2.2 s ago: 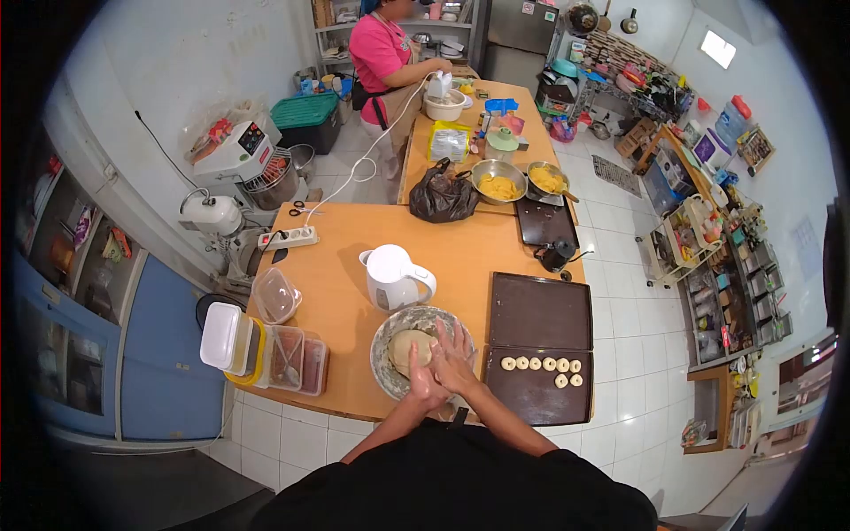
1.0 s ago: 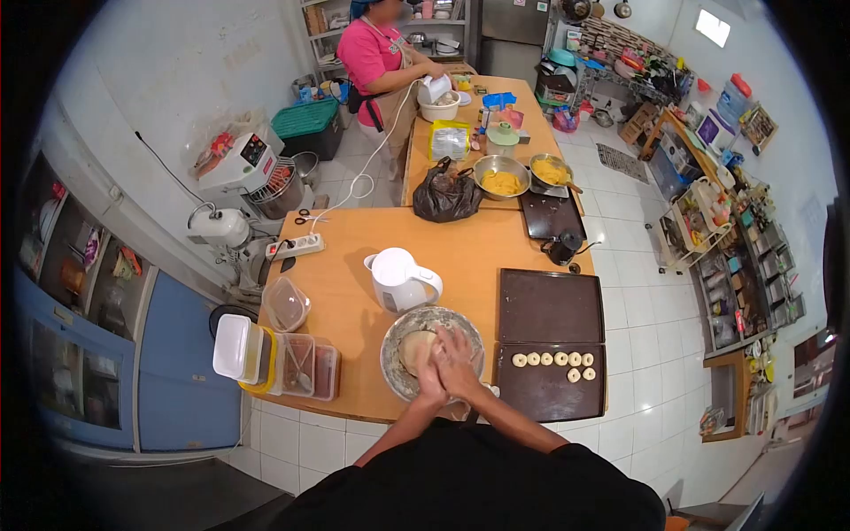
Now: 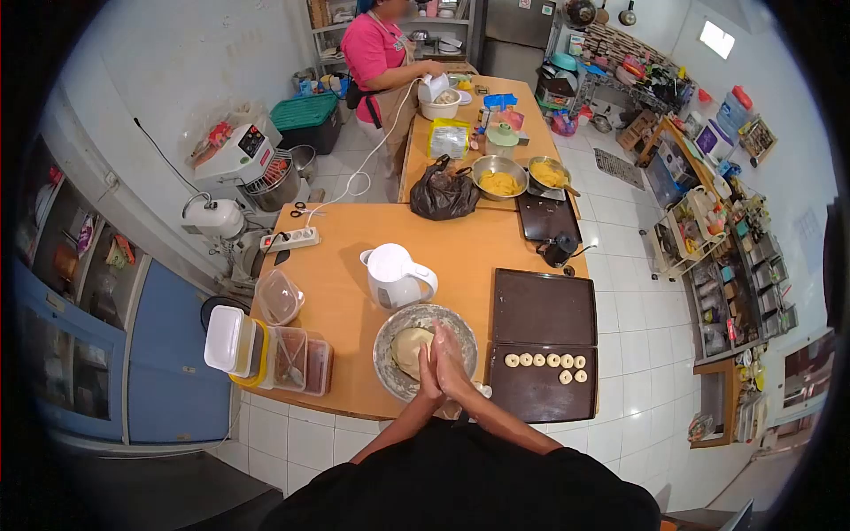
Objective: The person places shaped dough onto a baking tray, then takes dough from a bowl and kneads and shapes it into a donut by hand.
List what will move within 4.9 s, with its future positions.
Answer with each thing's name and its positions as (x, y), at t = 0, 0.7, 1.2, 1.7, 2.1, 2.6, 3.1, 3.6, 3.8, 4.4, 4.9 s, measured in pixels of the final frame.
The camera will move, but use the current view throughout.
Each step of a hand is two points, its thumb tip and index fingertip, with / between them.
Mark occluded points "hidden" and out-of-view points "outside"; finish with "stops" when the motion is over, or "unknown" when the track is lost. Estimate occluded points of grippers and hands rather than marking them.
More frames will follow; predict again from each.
right hand: (438, 335)/(435, 321) (420, 353)/(426, 317) (408, 373)/(410, 333) (410, 390)/(406, 348) (417, 375)/(406, 335) (442, 348)/(446, 320) (446, 337)/(453, 300) (412, 397)/(400, 347) (410, 370)/(409, 329) (396, 389)/(392, 345) (408, 364)/(421, 320)

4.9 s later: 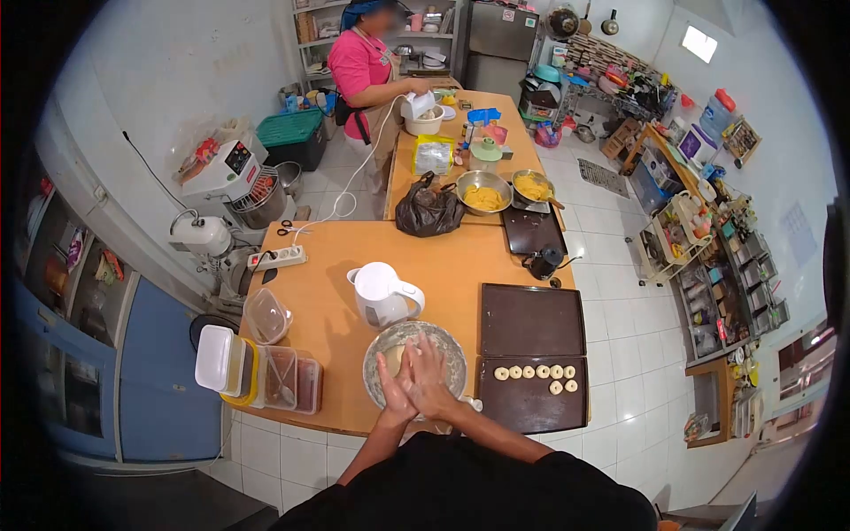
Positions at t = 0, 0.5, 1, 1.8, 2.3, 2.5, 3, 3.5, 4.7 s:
small round piece of dough: hidden (418, 357) hidden hidden hidden hidden hidden hidden (427, 379)
left hand: (378, 355)/(416, 335) (385, 352)/(420, 338) (393, 357)/(426, 342) (385, 357)/(412, 334) (383, 353)/(402, 322) (382, 358)/(404, 328) (384, 370)/(416, 333) (377, 341)/(404, 318) (395, 338)/(420, 315)
right hand: (398, 382)/(409, 337) (408, 357)/(423, 322) (395, 366)/(408, 324) (391, 369)/(396, 332) (393, 383)/(402, 332) (410, 361)/(425, 313) (406, 375)/(422, 316) (399, 380)/(413, 326) (421, 363)/(437, 327)

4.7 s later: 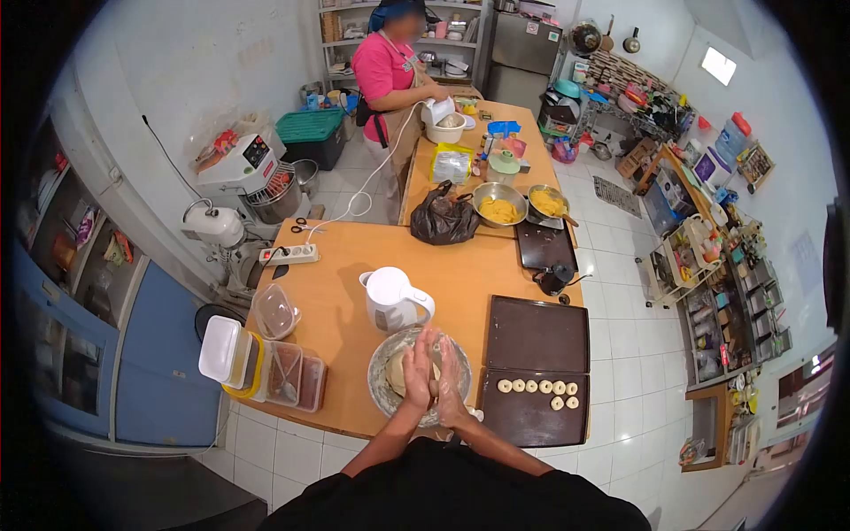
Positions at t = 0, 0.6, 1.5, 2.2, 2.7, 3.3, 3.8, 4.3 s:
left hand: (405, 343)/(430, 322) (424, 364)/(442, 338) (415, 364)/(439, 347) (405, 366)/(432, 346) (406, 364)/(433, 342) (378, 357)/(404, 332) (388, 361)/(414, 332) (381, 356)/(412, 326)
right hand: (428, 370)/(446, 336) (445, 350)/(451, 320) (432, 373)/(433, 335) (432, 373)/(435, 335) (421, 370)/(427, 329) (406, 379)/(410, 338) (406, 366)/(417, 325) (409, 377)/(416, 328)

